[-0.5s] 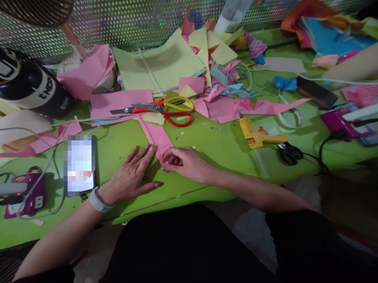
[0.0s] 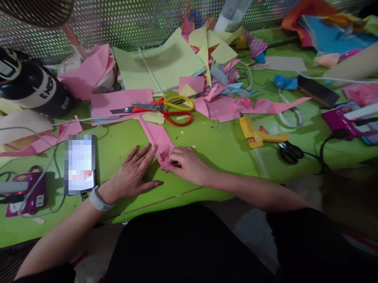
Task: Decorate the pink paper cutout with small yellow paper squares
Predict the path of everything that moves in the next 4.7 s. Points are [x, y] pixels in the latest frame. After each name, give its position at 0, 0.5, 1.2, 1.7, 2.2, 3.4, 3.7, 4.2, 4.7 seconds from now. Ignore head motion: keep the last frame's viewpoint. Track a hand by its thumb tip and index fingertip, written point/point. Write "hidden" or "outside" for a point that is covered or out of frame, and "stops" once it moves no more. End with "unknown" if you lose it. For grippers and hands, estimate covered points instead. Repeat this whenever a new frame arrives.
right hand: [162, 169]/[168, 169] [162, 166]/[169, 168] [164, 165]/[169, 168] [164, 164]/[170, 168] [164, 164]/[171, 167] [173, 161]/[177, 162] [168, 197]/[163, 168] [168, 200]/[164, 166] [168, 201]/[164, 167]

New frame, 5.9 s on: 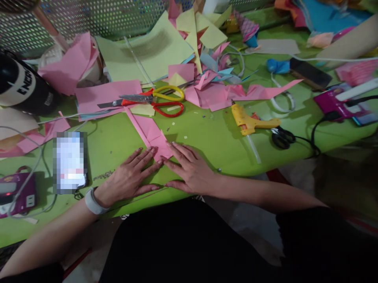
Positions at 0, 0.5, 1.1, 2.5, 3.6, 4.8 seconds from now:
folded pink paper: [152, 134] [152, 136] [151, 137] [148, 149] stops
left hand: [158, 189]/[164, 160] [157, 188]/[164, 161] [156, 189]/[163, 163] [142, 161]/[138, 160] [138, 160]/[137, 150] [138, 159]/[138, 150]
right hand: [165, 186]/[161, 158] [170, 182]/[167, 156] [173, 180]/[168, 160] [144, 153]/[148, 153] stops

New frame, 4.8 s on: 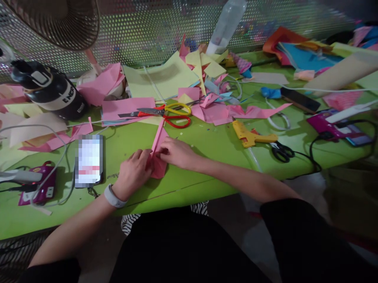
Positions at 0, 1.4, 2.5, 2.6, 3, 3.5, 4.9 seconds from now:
folded pink paper: [159, 153] [155, 155] [144, 154] [145, 154] [162, 153] [165, 152] [161, 150]
left hand: [150, 161]/[151, 153] [166, 186]/[163, 169] [133, 173]/[146, 166] [132, 174]/[145, 168] [146, 168]/[141, 143] [153, 150]/[149, 130] [160, 175]/[159, 150]
right hand: [158, 155]/[159, 157] [153, 138]/[151, 141] [150, 140]/[149, 145] [151, 141]/[149, 145] [179, 149]/[174, 152] [172, 155]/[173, 156] [159, 167]/[156, 147]

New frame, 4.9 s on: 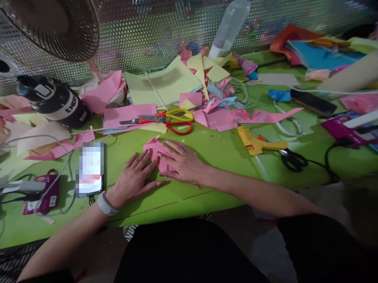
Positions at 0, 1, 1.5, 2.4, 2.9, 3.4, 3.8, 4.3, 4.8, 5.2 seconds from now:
folded pink paper: [162, 158] [170, 159] [172, 158] [171, 164] [171, 163] [171, 163] [170, 163] [166, 157] stops
left hand: [162, 184]/[160, 158] [167, 178]/[164, 152] [164, 175]/[163, 150] [162, 163]/[171, 148] [167, 166]/[172, 147] [167, 166]/[171, 148] [167, 167]/[171, 150] [168, 169]/[171, 150] [168, 174]/[169, 150] [169, 173]/[168, 146]
right hand: [160, 177]/[158, 155] [167, 151]/[153, 145] [168, 151]/[155, 143] [191, 191]/[180, 174] [194, 185]/[183, 177] [196, 182]/[184, 175] [187, 177]/[179, 177] [179, 172]/[177, 173] [171, 159]/[172, 153] [173, 160]/[173, 154]

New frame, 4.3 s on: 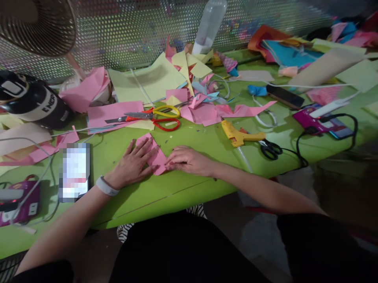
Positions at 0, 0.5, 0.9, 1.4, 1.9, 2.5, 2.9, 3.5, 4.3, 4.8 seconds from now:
left hand: [156, 167]/[159, 148] [157, 171]/[157, 147] [157, 170]/[156, 143] [158, 169]/[157, 143] [159, 170]/[162, 156] [164, 173]/[162, 161] [165, 174]/[163, 159] [167, 175]/[162, 159] [167, 175]/[166, 155] [167, 174]/[169, 154]
right hand: [167, 169]/[166, 170] [159, 157]/[160, 150] [161, 157]/[161, 152] [164, 158]/[162, 154] [167, 158]/[162, 154] [167, 158]/[162, 153] [167, 157]/[161, 152] [167, 157]/[160, 151] [171, 159]/[166, 153] [173, 158]/[168, 146]

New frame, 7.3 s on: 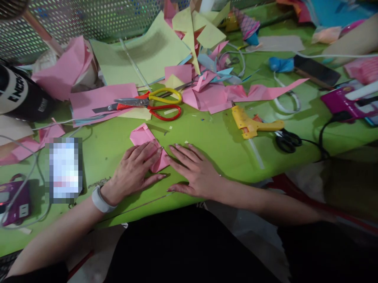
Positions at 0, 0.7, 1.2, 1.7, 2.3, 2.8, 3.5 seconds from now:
folded pink paper: [150, 147] [150, 144] [151, 145] [153, 148] [156, 146] stops
left hand: [165, 177]/[162, 151] [166, 181]/[166, 154] [164, 172]/[163, 151] [164, 169]/[159, 156] [163, 169]/[166, 164] [167, 168]/[163, 167] [163, 163]/[159, 165]
right hand: [167, 190]/[164, 157] [167, 188]/[165, 158] [173, 165]/[172, 154] [171, 159]/[172, 157] [172, 163]/[169, 162] stops

